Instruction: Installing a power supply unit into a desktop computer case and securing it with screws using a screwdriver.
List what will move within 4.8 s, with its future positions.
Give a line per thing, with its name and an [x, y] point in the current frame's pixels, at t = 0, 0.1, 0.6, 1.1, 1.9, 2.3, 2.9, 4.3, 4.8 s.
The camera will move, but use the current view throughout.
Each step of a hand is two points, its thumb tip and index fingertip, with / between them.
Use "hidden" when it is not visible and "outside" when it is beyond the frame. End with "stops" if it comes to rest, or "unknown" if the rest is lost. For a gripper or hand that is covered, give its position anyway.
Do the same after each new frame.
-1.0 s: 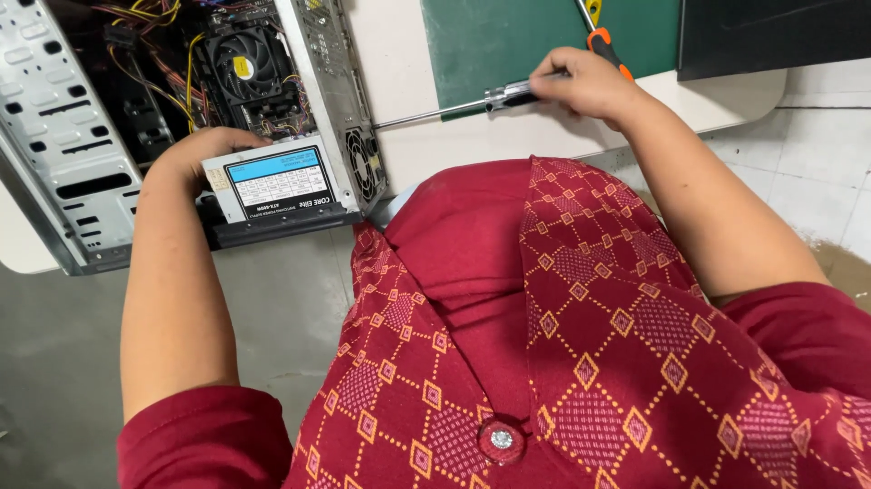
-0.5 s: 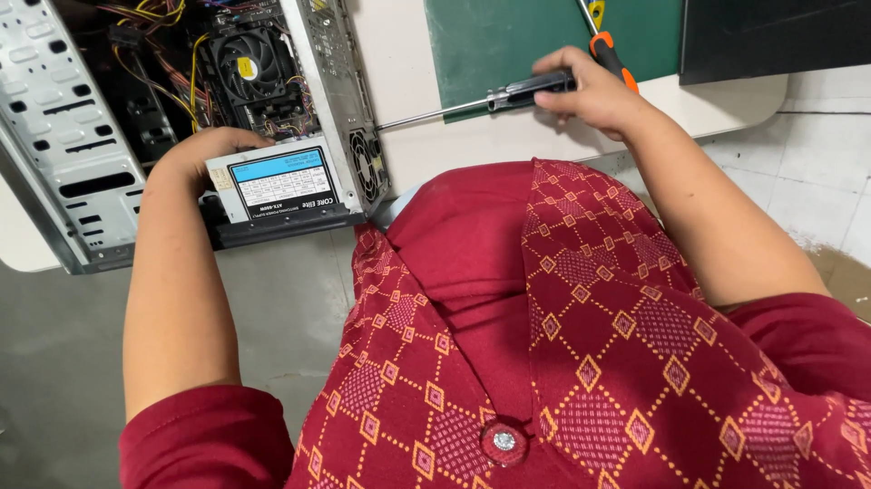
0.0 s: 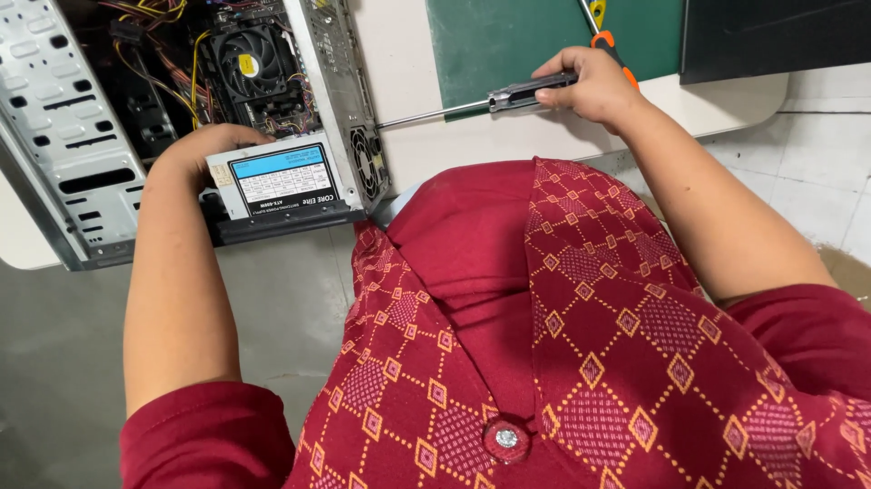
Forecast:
black-handled screwdriver: [498, 99] [499, 99] [504, 86] outside [473, 122] [480, 125] [488, 126] [518, 154] [502, 177]
small metal screw: hidden hidden hidden hidden [284, 77] [293, 103] [299, 110] [390, 160] [389, 183]
left hand: [272, 144]/[277, 160] [272, 144]/[275, 160] [260, 145]/[264, 154] [160, 96]/[167, 77] [247, 87]/[276, 59] [272, 91]/[302, 70] [279, 89]/[312, 71] [207, 148]/[221, 196] [212, 143]/[193, 212]
right hand: [538, 98]/[537, 78] [538, 95]/[536, 78] [560, 39]/[575, 71] outside/[629, 6] [509, 161]/[496, 111] [521, 161]/[509, 110] [528, 156]/[515, 106] [552, 165]/[534, 142] [529, 194]/[522, 172]

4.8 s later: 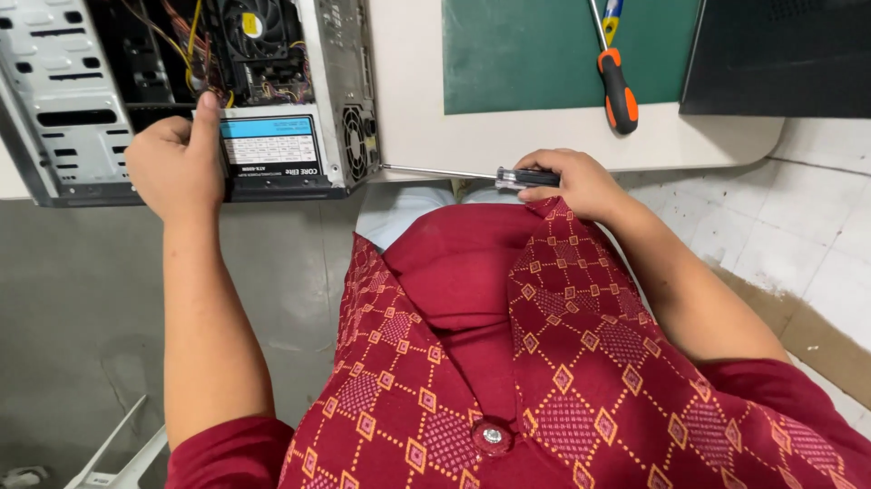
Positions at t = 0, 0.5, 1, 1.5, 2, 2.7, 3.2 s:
black-handled screwdriver: [497, 177] [490, 179] [491, 185] [488, 182] [521, 161] [513, 167] [513, 169]
small metal screw: [384, 166] [379, 170] [377, 170] [384, 163] [387, 114] [353, 127] [355, 141]
left hand: [208, 97]/[179, 163] [205, 96]/[174, 162] [205, 97]/[173, 162] [203, 96]/[172, 163] [342, 122]/[347, 108] [339, 108]/[373, 112] [343, 121]/[362, 138]
right hand: [521, 197]/[517, 175] [516, 199]/[510, 177] [513, 202]/[508, 182] [514, 198]/[507, 182] [558, 180]/[541, 162] [551, 192]/[538, 162] [551, 195]/[544, 166]

